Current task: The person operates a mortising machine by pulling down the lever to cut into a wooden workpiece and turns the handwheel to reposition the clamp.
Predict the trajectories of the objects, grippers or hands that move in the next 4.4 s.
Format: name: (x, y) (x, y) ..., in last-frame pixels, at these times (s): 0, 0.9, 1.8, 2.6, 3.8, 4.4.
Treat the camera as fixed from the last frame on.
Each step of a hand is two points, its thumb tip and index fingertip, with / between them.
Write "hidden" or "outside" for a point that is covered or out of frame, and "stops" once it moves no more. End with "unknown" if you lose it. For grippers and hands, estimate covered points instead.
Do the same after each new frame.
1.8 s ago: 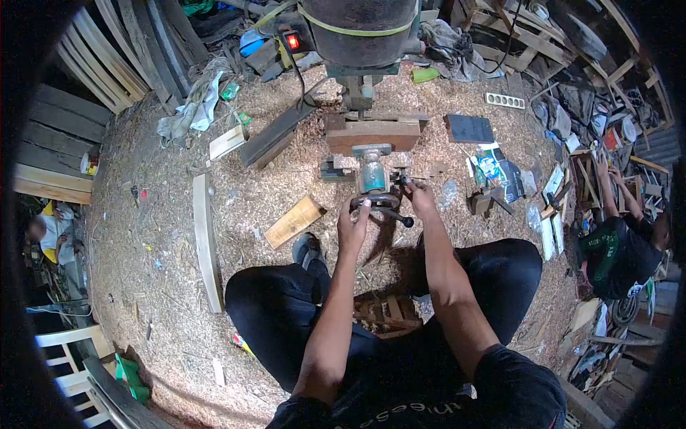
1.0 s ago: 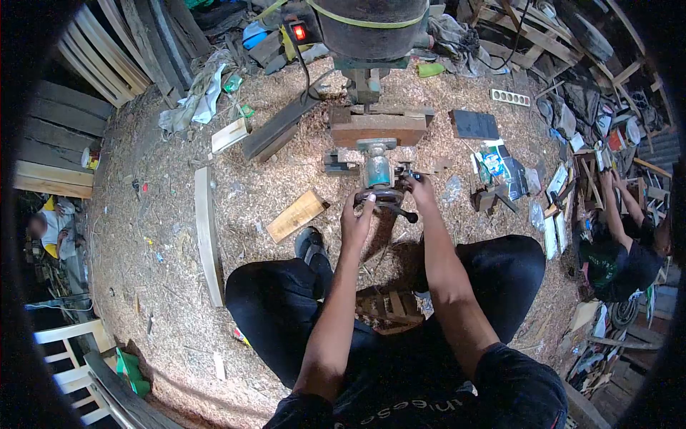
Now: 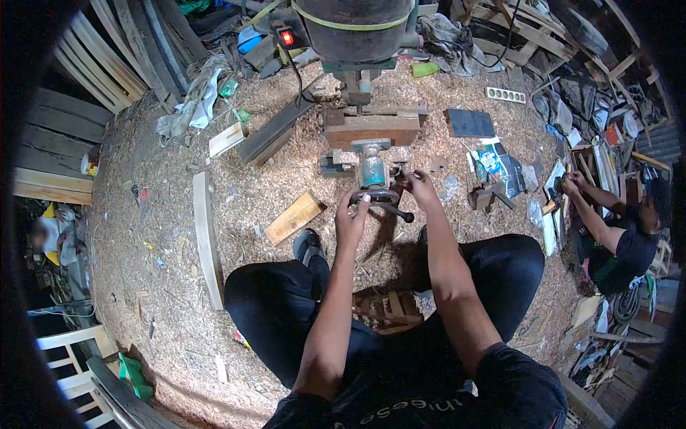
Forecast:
metal clamp with handwheel: (375, 195) (374, 196) (371, 211) (385, 199) (388, 193) (390, 205)
lever with black ball knob: (399, 212) (399, 212) (381, 219) (401, 214) (392, 210) (393, 228)
left hand: (367, 198)/(359, 189) (367, 198)/(358, 189) (348, 199)/(349, 189) (358, 205)/(356, 192) (367, 213)/(360, 192) (354, 201)/(353, 189)
right hand: (406, 169)/(408, 170) (395, 175)/(412, 173) (379, 207)/(386, 215) (406, 225)/(413, 215) (387, 239)/(402, 213) (417, 213)/(431, 198)

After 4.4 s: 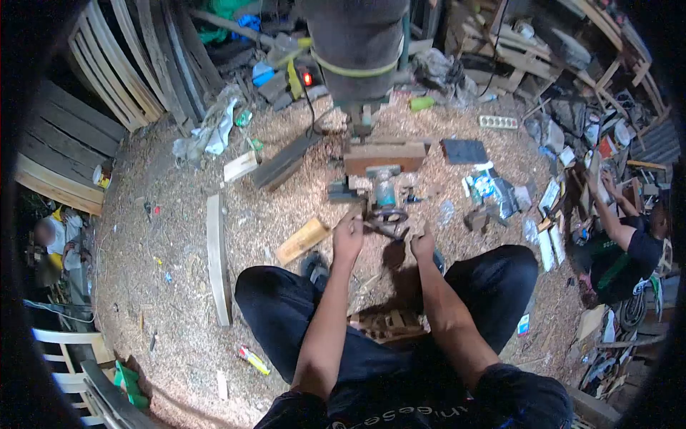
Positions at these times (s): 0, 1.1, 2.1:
long mortiser feed lever: (405, 43) outside (423, 35)
left hand: (358, 219)/(358, 209) outside outside
right hand: (415, 234)/(428, 220) outside outside

